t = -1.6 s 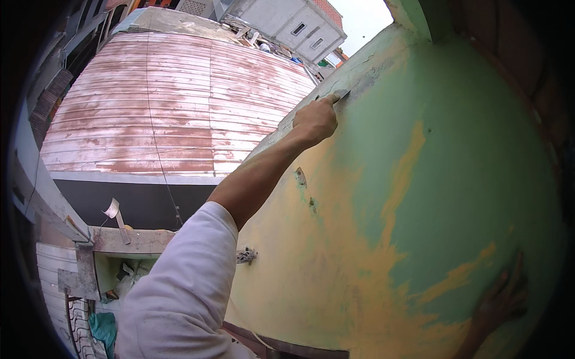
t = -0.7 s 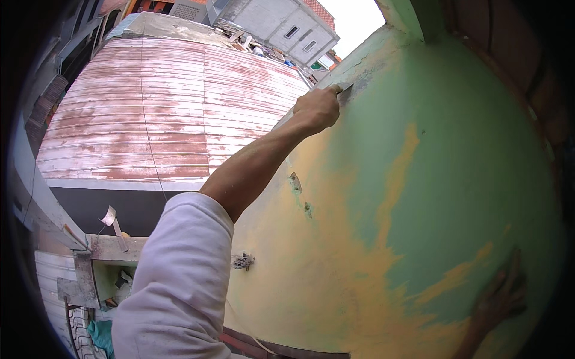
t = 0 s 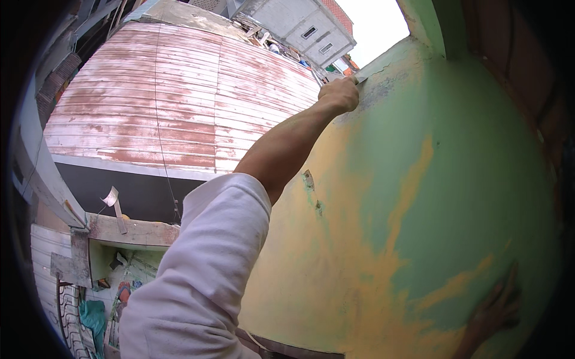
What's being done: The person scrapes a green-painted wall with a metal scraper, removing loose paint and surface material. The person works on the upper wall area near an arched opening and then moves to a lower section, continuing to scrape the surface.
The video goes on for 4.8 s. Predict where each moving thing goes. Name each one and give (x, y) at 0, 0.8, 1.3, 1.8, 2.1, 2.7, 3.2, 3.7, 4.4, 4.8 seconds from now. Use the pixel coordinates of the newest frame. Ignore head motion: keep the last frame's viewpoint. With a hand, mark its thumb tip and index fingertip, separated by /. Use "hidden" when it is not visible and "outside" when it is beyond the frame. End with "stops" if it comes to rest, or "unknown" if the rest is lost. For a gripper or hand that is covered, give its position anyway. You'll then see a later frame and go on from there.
metal paint scraper: (358, 82) (339, 126) (330, 155) (329, 118) (326, 114) (327, 120) (329, 127) (339, 114) (338, 134) (336, 107)
left hand: (345, 99)/(354, 87) (328, 141)/(336, 125) (317, 165)/(327, 150) (318, 136)/(327, 121) (316, 135)/(324, 118) (314, 141)/(325, 122) (319, 138)/(327, 120) (332, 131)/(336, 118) (328, 144)/(337, 134) (332, 121)/(338, 112)

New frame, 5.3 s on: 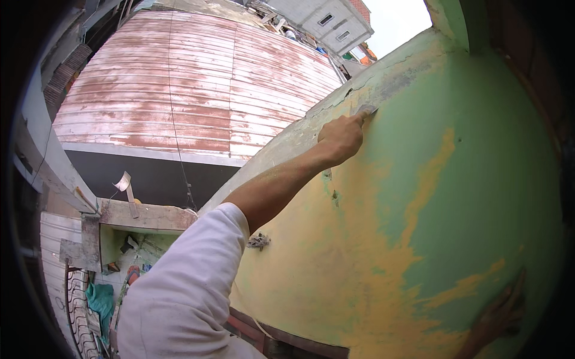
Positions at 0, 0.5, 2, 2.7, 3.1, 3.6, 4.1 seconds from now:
metal paint scraper: (366, 112) (357, 134) (382, 104) (385, 96) (383, 86) (381, 106) (362, 163)
left hand: (351, 124)/(366, 109) (352, 136)/(358, 127) (371, 114)/(379, 105) (376, 108)/(383, 99) (373, 96)/(379, 86) (369, 125)/(378, 112) (358, 165)/(368, 152)

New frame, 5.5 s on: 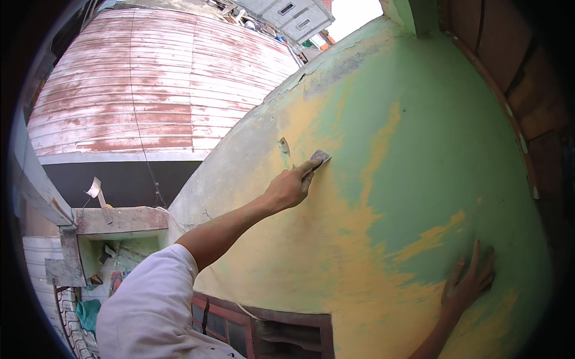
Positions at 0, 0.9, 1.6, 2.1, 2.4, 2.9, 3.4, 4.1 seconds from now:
metal paint scraper: (317, 162) (326, 130) (352, 66) (359, 61) (361, 53) (340, 64) (306, 127) (299, 95)
left hand: (311, 170)/(317, 156) (320, 133)/(328, 123) (341, 74)/(347, 70) (346, 73)/(353, 66) (350, 64)/(353, 58) (335, 82)/(335, 75) (293, 137)/(305, 126) (291, 108)/(299, 98)
right hand: (465, 259)/(479, 241) (459, 265)/(468, 249) (461, 273)/(472, 257) (459, 275)/(469, 259) (459, 270)/(470, 255) (455, 269)/(466, 248) (439, 256)/(449, 235) (448, 268)/(456, 238)

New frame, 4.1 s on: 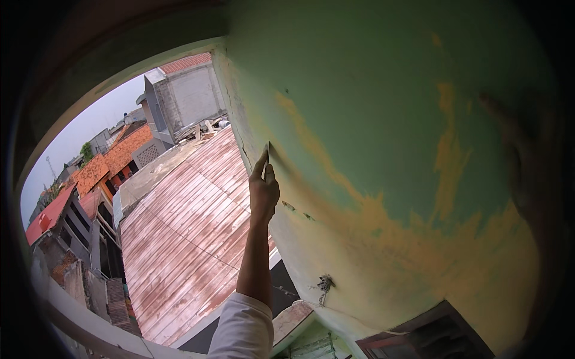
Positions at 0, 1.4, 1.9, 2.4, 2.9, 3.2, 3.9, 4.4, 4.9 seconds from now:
metal paint scraper: (267, 158) (272, 156) (268, 144) (316, 179) (332, 180) (282, 119) (256, 79) (285, 115) (284, 120)
left hand: (272, 173)/(270, 158) (274, 167)/(271, 152) (275, 156)/(273, 146) (321, 195)/(315, 178) (338, 202)/(335, 186) (287, 132)/(284, 122) (258, 89)/(257, 79) (289, 129)/(287, 119) (289, 130)/(287, 121)
right hand: (525, 137)/(498, 100) (513, 135)/(503, 104) (513, 143)/(497, 110) (510, 143)/(500, 112) (530, 134)/(522, 100) (529, 128)/(523, 91) (531, 130)/(522, 92) (532, 131)/(524, 94) (532, 124)/(524, 87)

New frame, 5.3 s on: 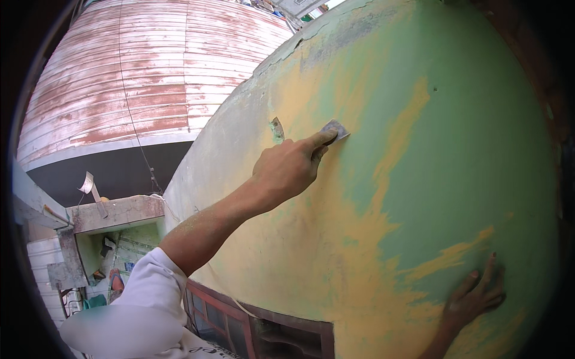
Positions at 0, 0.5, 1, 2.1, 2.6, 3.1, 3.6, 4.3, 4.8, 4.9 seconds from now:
metal paint scraper: (332, 134) (335, 154) (315, 180) (343, 139) (372, 77) (389, 28) (371, 49) (378, 15) (361, 41) (349, 84)
left hand: (321, 151)/(328, 137) (326, 170)/(331, 158) (304, 200)/(309, 181) (331, 151)/(339, 135) (364, 88)/(364, 78) (380, 40)/(379, 32) (362, 54)/(364, 47) (371, 20)/(371, 13) (355, 47)/(355, 39) (338, 94)/(342, 81)
right hand: (478, 274)/(494, 256) (483, 271)/(500, 256) (481, 273)/(497, 256) (472, 272)/(486, 255) (470, 272)/(484, 254) (467, 272)/(481, 251) (459, 270)/(474, 250) stops

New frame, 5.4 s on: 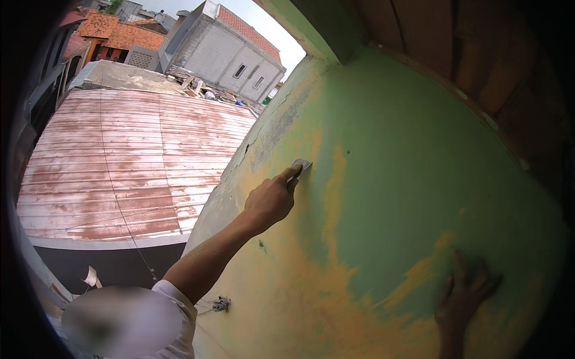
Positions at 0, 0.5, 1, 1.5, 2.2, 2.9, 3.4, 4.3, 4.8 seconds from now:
metal paint scraper: (299, 169) (305, 214) (313, 146) (301, 196) (316, 177) (325, 150) (313, 177) (313, 168) (320, 137)
left hand: (293, 182)/(294, 169) (296, 228)/(301, 214) (308, 159)/(309, 145) (296, 212)/(298, 197) (309, 192)/(311, 180) (320, 161)/(320, 153) (306, 192)/(307, 181) (310, 173)/(311, 164) (318, 146)/(319, 138)
right hand: (453, 279)/(462, 257) (467, 277)/(479, 253) (466, 280)/(477, 256) (456, 277)/(466, 255) (458, 278)/(467, 256) (461, 278)/(471, 257) (457, 279)/(466, 257) (450, 276)/(458, 254) (450, 275)/(457, 250)

